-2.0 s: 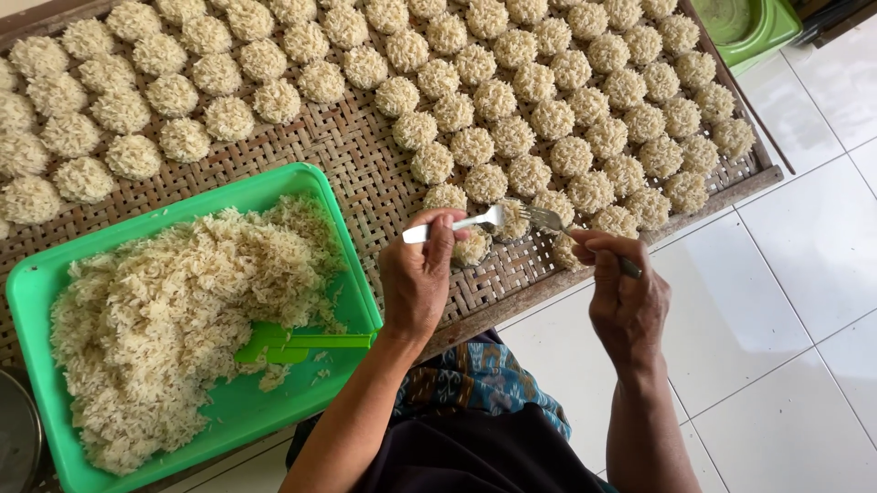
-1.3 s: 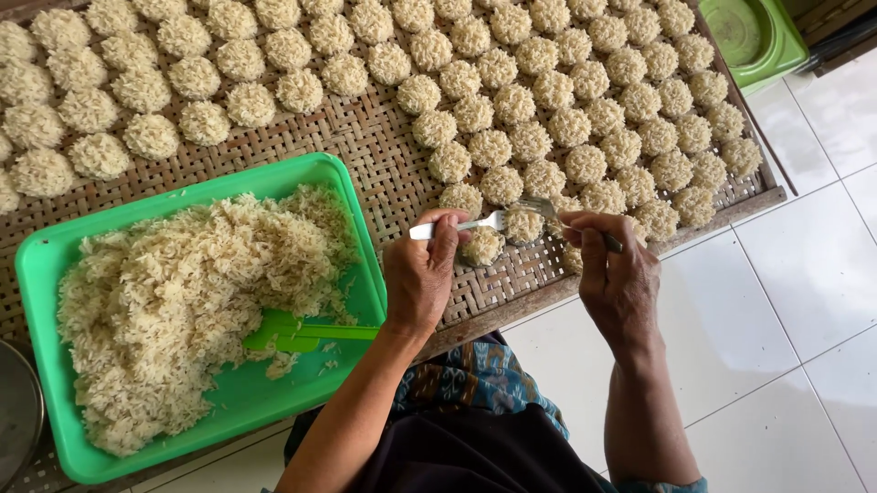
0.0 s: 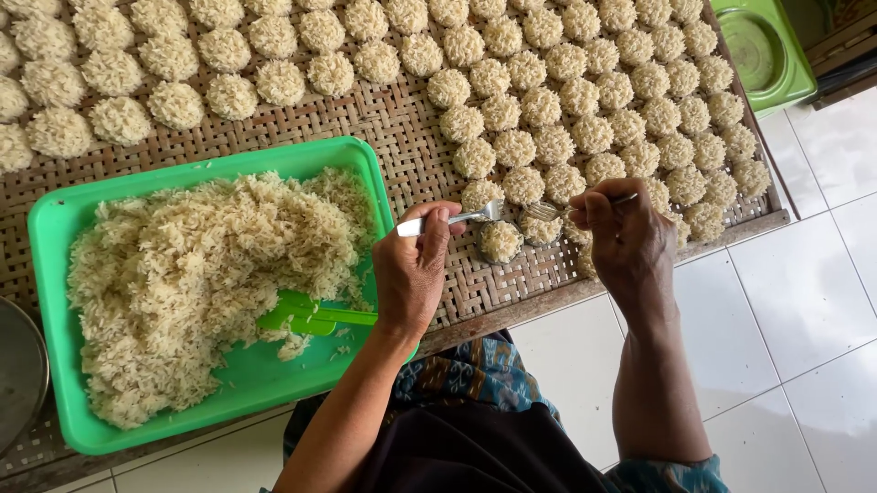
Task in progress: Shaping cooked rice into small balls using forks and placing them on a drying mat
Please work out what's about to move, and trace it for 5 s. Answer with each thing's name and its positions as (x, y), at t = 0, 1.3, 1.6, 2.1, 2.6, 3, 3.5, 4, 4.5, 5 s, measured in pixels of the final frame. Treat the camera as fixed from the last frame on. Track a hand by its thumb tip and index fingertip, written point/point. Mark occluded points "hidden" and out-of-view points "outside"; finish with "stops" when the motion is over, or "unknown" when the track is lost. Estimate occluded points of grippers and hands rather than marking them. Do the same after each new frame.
small shiny metal fork: (451, 219) (468, 224) (503, 229) (504, 226) (499, 217) (487, 222) (476, 216) (465, 215) (461, 214) (475, 214)
larger dull metal fork: (582, 207) (596, 222) (607, 229) (621, 237) (629, 239) (626, 233) (625, 224) (585, 214) (579, 220) (590, 232)
left hand: (441, 212)/(455, 211) (458, 217)/(471, 216) (495, 222)/(506, 224) (497, 219)/(507, 221) (492, 210)/(504, 209) (479, 214)/(492, 213) (467, 206)/(482, 206) (459, 205)/(473, 203) (453, 203)/(468, 202) (467, 206)/(481, 204)
right hand: (589, 189)/(589, 199) (615, 209)/(605, 214) (620, 220)/(607, 223) (647, 226)/(628, 232) (649, 231)/(628, 235) (651, 229)/(634, 232) (643, 205)/(631, 215) (594, 198)/(588, 206) (582, 205)/(580, 213) (603, 219)/(596, 227)

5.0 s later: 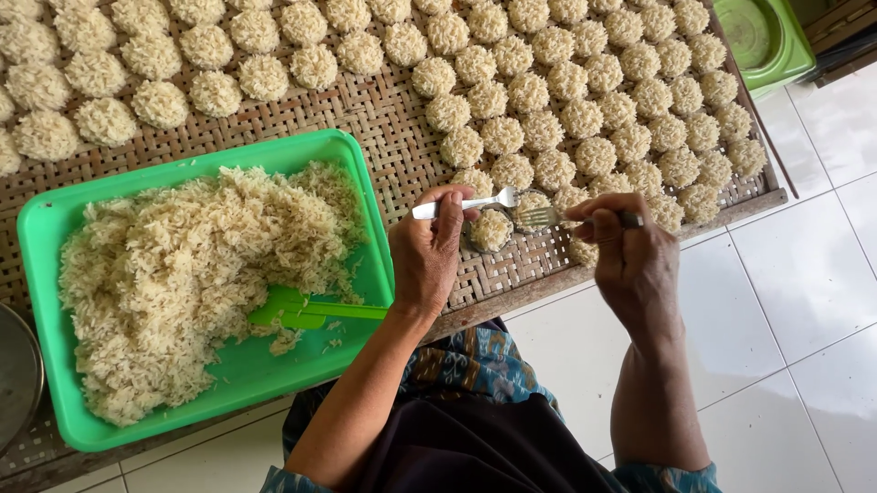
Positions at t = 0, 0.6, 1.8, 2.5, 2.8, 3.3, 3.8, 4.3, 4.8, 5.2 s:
small shiny metal fork: (465, 204) (479, 209) (416, 206) (171, 371) (189, 364) (260, 319) (499, 229) (499, 225) stops
larger dull metal fork: (582, 219) (617, 225) (605, 215) (344, 304) (318, 316) (477, 262) (617, 247) (616, 247) (615, 241) (616, 236)
small clump of cooked rice: hidden hidden hidden hidden hidden (344, 237) (554, 218) (552, 212) hidden hidden
left hand: (457, 196)/(471, 193) (469, 202)/(483, 203) (404, 200)/(422, 199) (148, 372)/(173, 354) (171, 361)/(196, 348) (253, 325)/(262, 304) (495, 223)/(500, 206) (495, 217)/(503, 215) stops
right hand: (595, 206)/(589, 214) (644, 214)/(628, 221) (651, 219)/(635, 213) (356, 305)/(363, 301) (321, 323)/(326, 319) (523, 282)/(518, 271) (637, 253)/(619, 253) (638, 268)/(617, 259) (641, 250)/(621, 248) (646, 239)/(627, 240)

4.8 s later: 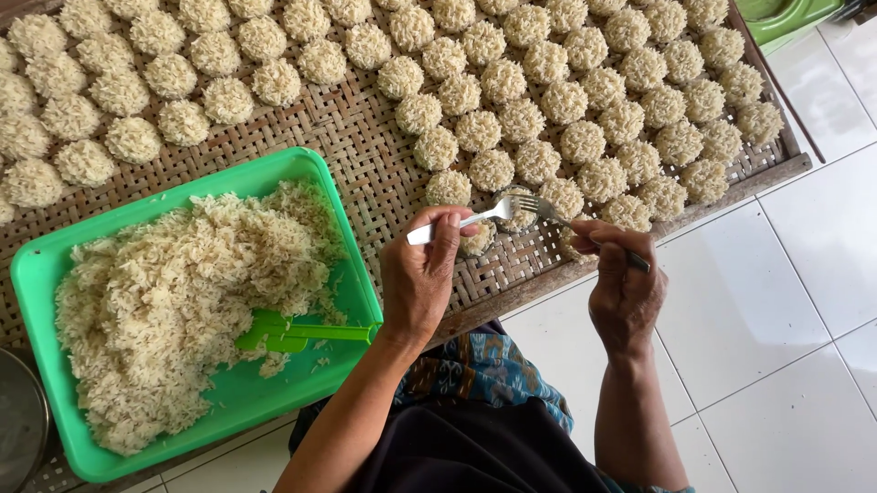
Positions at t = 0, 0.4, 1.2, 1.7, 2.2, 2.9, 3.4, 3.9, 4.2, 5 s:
small shiny metal fork: (462, 222) (459, 222) (454, 230) (451, 232) (459, 209) (405, 234) (397, 258) (399, 261) (394, 256) (402, 248)
larger dull metal fork: (584, 231) (585, 225) (587, 239) (573, 218) (592, 218) (595, 244) (527, 235) (548, 251) (560, 250) (538, 247)
left hand: (452, 216)/(466, 213) (450, 215)/(466, 212) (444, 225)/(459, 222) (439, 225)/(457, 223) (451, 202)/(465, 201) (395, 226)/(417, 226) (385, 252)/(407, 251) (385, 255)/(406, 254) (382, 251)/(400, 249) (390, 243)/(409, 240)
right hand: (610, 238)/(592, 237) (615, 227)/(598, 229) (618, 239)/(602, 244) (592, 225)/(580, 223) (617, 216)/(601, 217) (636, 242)/(609, 245) (556, 232)/(540, 238) (582, 246)/(565, 256) (595, 249)/(573, 256) (570, 247)/(552, 255)

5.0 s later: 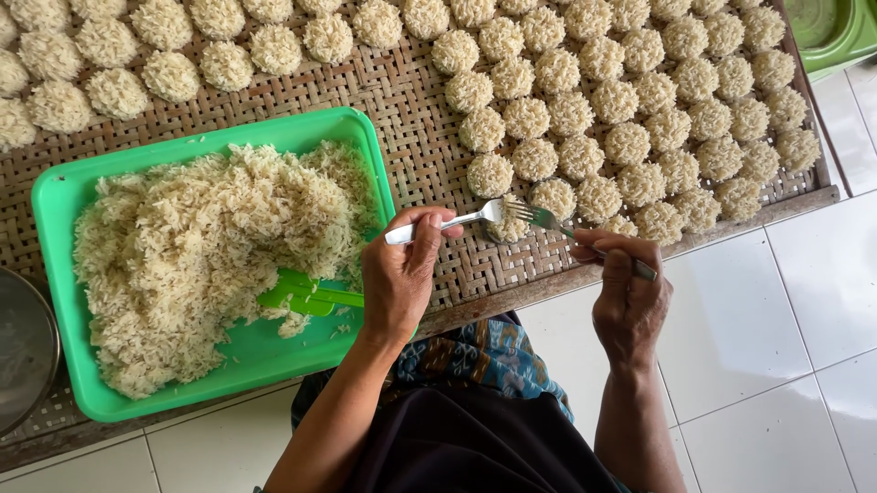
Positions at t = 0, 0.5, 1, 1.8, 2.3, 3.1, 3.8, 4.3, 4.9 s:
small shiny metal fork: (445, 223) (456, 226) (427, 237) (419, 236) (436, 237) (420, 235) (416, 231) (387, 227) (398, 230)
larger dull metal fork: (582, 240) (586, 238) (579, 243) (555, 250) (589, 238) (586, 199) (544, 203) (524, 211) (545, 225)
left hand: (435, 217)/(453, 216) (448, 219)/(463, 217) (418, 232)/(434, 230) (409, 231)/(428, 230) (426, 229)/(444, 228) (412, 229)/(428, 225) (406, 227)/(420, 225) (374, 222)/(395, 219) (386, 223)/(406, 218)
right hand: (618, 243)/(595, 250) (611, 241)/(592, 247) (605, 245)/(588, 251) (580, 252)/(568, 258) (622, 238)/(600, 244) (616, 179)/(608, 185) (568, 183)/(563, 198) (546, 195)/(537, 203) (567, 210)/(558, 221)

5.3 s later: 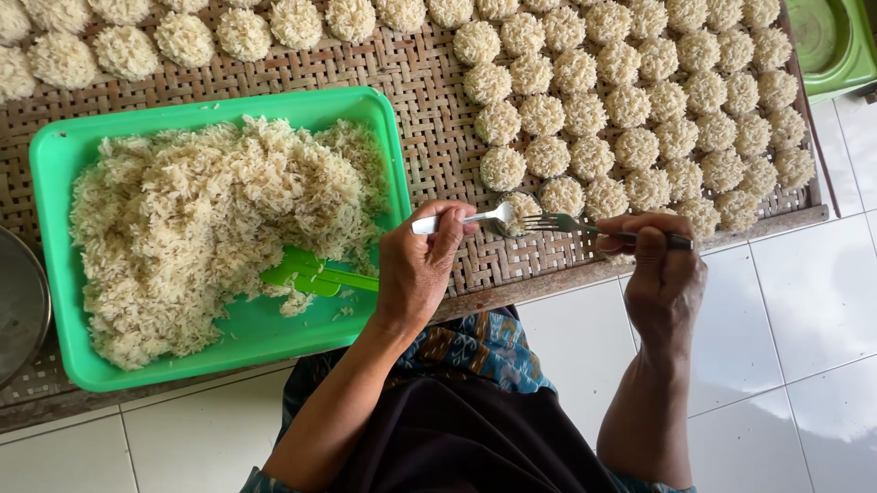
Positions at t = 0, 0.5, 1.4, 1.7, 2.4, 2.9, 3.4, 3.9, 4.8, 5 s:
small shiny metal fork: (463, 219) (456, 218) (480, 222) (456, 223) (449, 224) (468, 225) (454, 220) (477, 217) (493, 217) (462, 210)
larger dull metal fork: (607, 230) (618, 230) (633, 237) (612, 244) (602, 245) (594, 238) (628, 241) (618, 236) (612, 232) (626, 238)
left hand: (455, 213)/(469, 213) (450, 211)/(466, 210) (481, 221)/(486, 215) (450, 215)/(466, 215) (439, 216)/(455, 217) (460, 218)/(475, 217) (450, 217)/(459, 214) (469, 212)/(484, 210) (487, 208)/(501, 207) (457, 202)/(471, 201)
right hand: (652, 222)/(627, 233) (659, 224)/(635, 235) (679, 239)/(661, 236) (652, 238)/(626, 247) (650, 249)/(620, 252) (631, 242)/(606, 245) (667, 253)/(653, 245) (648, 242)/(626, 243) (643, 238)/(620, 237) (662, 242)/(639, 243)

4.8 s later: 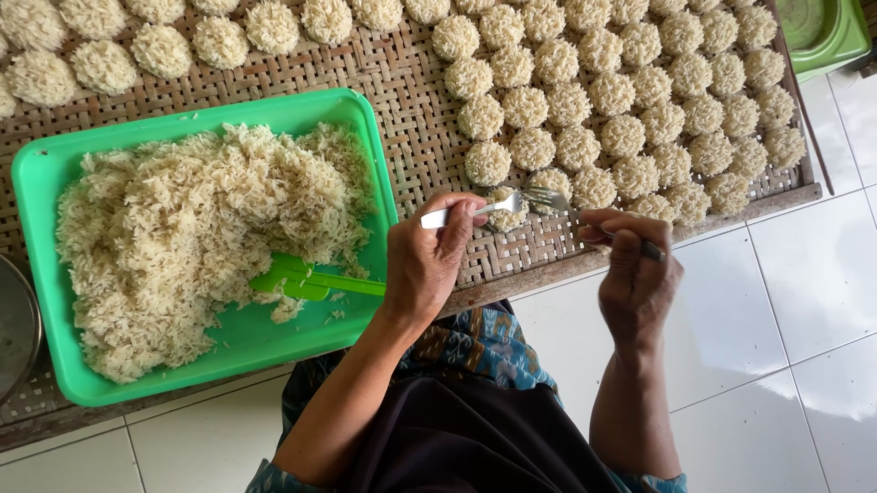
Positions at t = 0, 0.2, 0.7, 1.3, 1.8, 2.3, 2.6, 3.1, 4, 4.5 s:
small shiny metal fork: (473, 212) (440, 206) (424, 214) (416, 216) (403, 215) (406, 216) (424, 214) (465, 280) outside outside
larger dull metal fork: (593, 222) (607, 227) (590, 237) (578, 239) (541, 225) (551, 199) (592, 204) (515, 261) outside outside
left hand: (466, 203)/(480, 202) (434, 199)/(450, 197) (417, 210)/(432, 207) (409, 209)/(423, 207) (396, 210)/(410, 206) (398, 213)/(415, 210) (426, 213)/(432, 207) (500, 275)/(509, 251) outside outside
right hand: (623, 227)/(602, 227) (642, 230)/(621, 231) (623, 239)/(603, 240) (613, 245)/(593, 248) (560, 232)/(552, 232) (574, 202)/(563, 205) (622, 213)/(612, 210) (514, 267)/(517, 277) (49, 334)/(19, 335) outside

